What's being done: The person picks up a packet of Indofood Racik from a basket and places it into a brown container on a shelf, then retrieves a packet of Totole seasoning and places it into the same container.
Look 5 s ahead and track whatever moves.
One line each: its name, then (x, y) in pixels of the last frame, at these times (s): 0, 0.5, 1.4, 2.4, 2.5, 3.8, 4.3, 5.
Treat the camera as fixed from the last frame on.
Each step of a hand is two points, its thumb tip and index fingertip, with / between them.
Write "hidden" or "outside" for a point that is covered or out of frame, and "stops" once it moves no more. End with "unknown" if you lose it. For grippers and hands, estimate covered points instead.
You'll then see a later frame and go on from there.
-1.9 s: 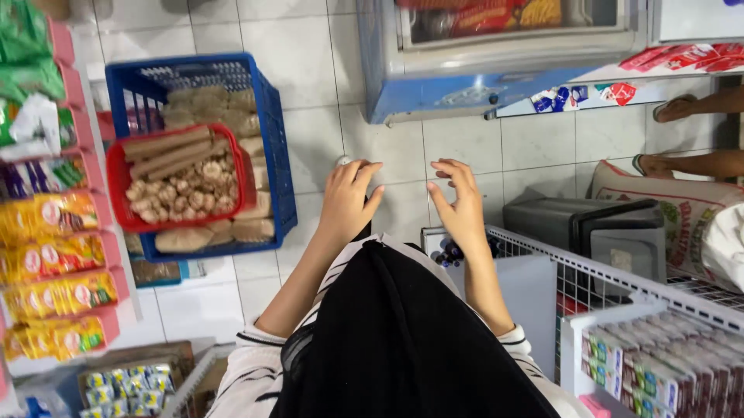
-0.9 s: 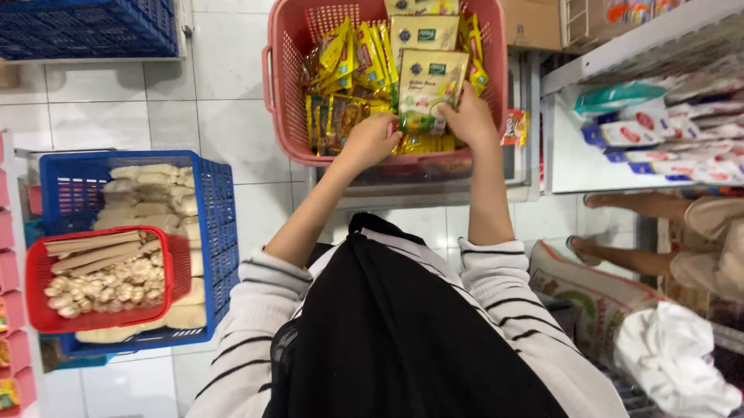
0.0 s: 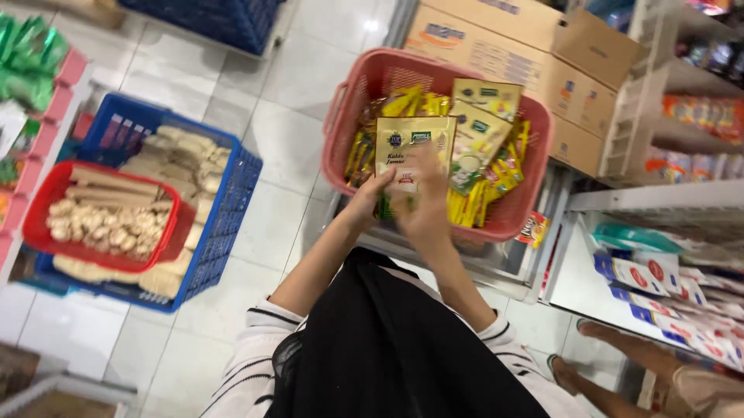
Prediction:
Totole mushroom seasoning pouch: (413, 160) (241, 228) outside outside outside outside outside hidden
left hand: (388, 168)/(407, 161) (244, 230)/(270, 214) outside outside outside outside outside outside
right hand: (399, 186)/(420, 150) (237, 264)/(215, 231) outside/(70, 417) outside outside outside outside outside

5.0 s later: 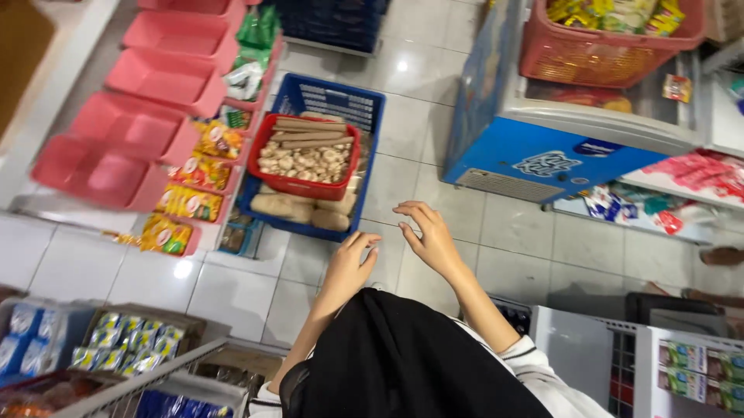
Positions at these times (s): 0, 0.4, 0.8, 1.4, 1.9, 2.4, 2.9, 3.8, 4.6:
Totole mushroom seasoning pouch: (628, 14) (628, 14) (628, 14) (628, 14) (628, 14) (636, 42) (631, 41) (433, 246) (339, 397)
left hand: (375, 253)/(376, 241) (448, 185)/(452, 176) (503, 126)/(507, 121) (535, 76)/(539, 73) (608, 54)/(612, 40) (618, 52)/(602, 59) (619, 48)/(626, 48) (431, 268)/(429, 243) (374, 402)/(360, 408)
right hand: (401, 227)/(396, 212) (490, 168)/(490, 155) (547, 122)/(549, 110) (595, 78)/(599, 65) (664, 47)/(679, 30) (643, 47)/(643, 46) (662, 31)/(674, 8) (464, 261)/(436, 254) (352, 378)/(326, 381)

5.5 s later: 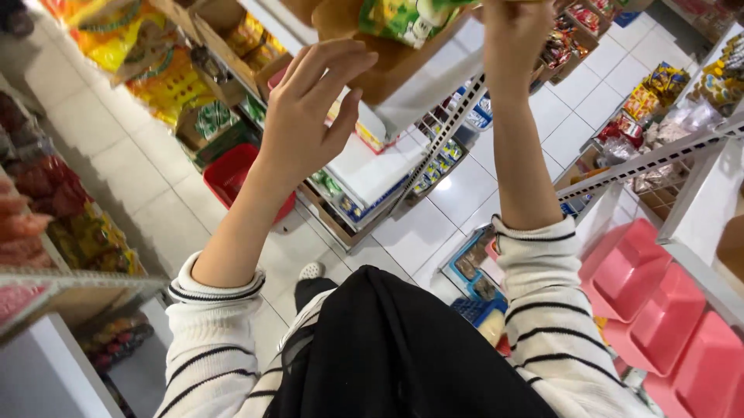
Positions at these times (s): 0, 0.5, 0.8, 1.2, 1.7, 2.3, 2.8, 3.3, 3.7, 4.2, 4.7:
Totole mushroom seasoning pouch: (413, 16) (420, 13) (430, 14) (454, 30) (415, 7) stops
left hand: (354, 91)/(371, 55) (366, 33)/(373, 33) (372, 50)/(361, 58) (386, 40)/(395, 32) (396, 262)/(412, 267) outside outside outside outside outside outside
right hand: outside outside outside outside (442, 289)/(458, 284) outside outside outside outside outside outside

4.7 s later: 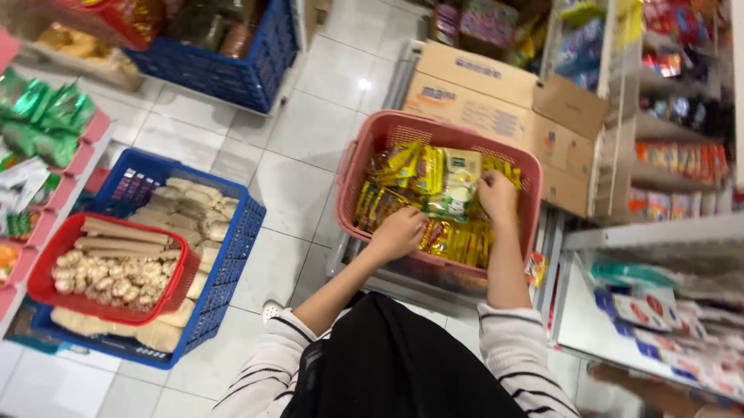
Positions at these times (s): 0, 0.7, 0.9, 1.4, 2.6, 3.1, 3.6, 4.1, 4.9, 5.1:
Totole mushroom seasoning pouch: (456, 183) (346, 240) (287, 271) (161, 386) outside outside outside hidden outside outside
left hand: (422, 227)/(425, 218) (332, 250)/(339, 231) (290, 261)/(303, 254) (174, 373)/(186, 343) outside outside outside outside outside outside
right hand: (480, 178)/(484, 175) (375, 209)/(378, 210) (305, 254)/(306, 235) (164, 380)/(128, 367) outside outside outside outside outside outside

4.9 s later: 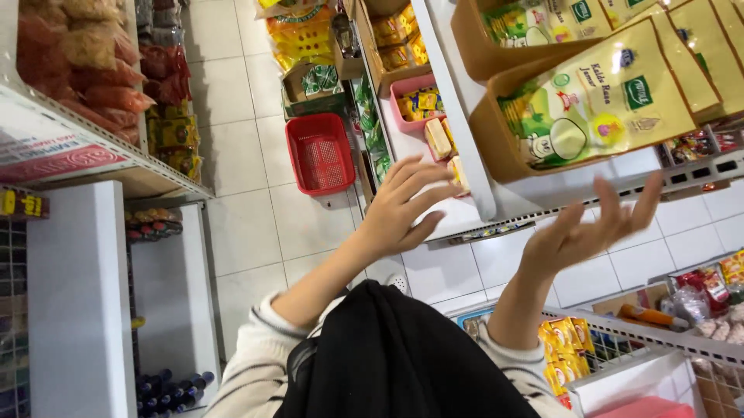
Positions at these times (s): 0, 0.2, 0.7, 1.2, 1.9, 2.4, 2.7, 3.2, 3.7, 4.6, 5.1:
left hand: (442, 211)/(456, 189) (402, 236)/(410, 221) (379, 263)/(391, 251) (368, 353)/(392, 346) outside outside outside outside outside outside outside
right hand: (583, 203)/(595, 183) (541, 264)/(553, 254) (458, 315)/(478, 316) (397, 413)/outside outside outside outside outside outside outside outside

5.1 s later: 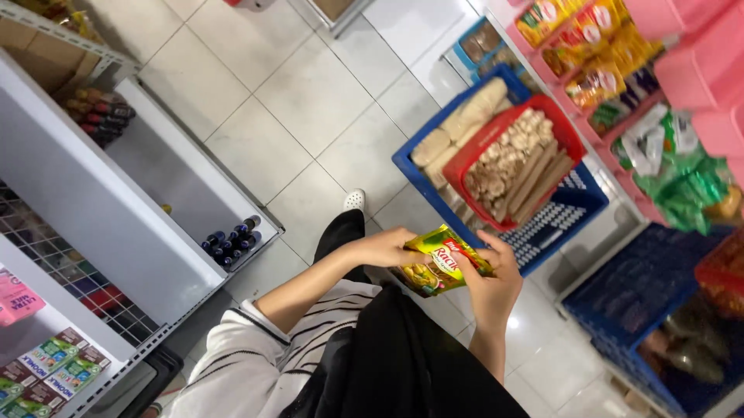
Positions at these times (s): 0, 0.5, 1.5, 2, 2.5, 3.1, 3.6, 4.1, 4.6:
yellow Indofood Racik packets: (439, 260) (363, 78) outside outside outside outside outside hidden hidden
left hand: (426, 259)/(428, 258) (350, 115)/(377, 113) outside outside outside outside outside (226, 24)/(236, 45) (200, 93)/(208, 110)
right hand: (456, 253)/(480, 234) (339, 126)/(348, 81) outside outside outside outside outside (223, 71)/(222, 71) (178, 114)/(185, 129)

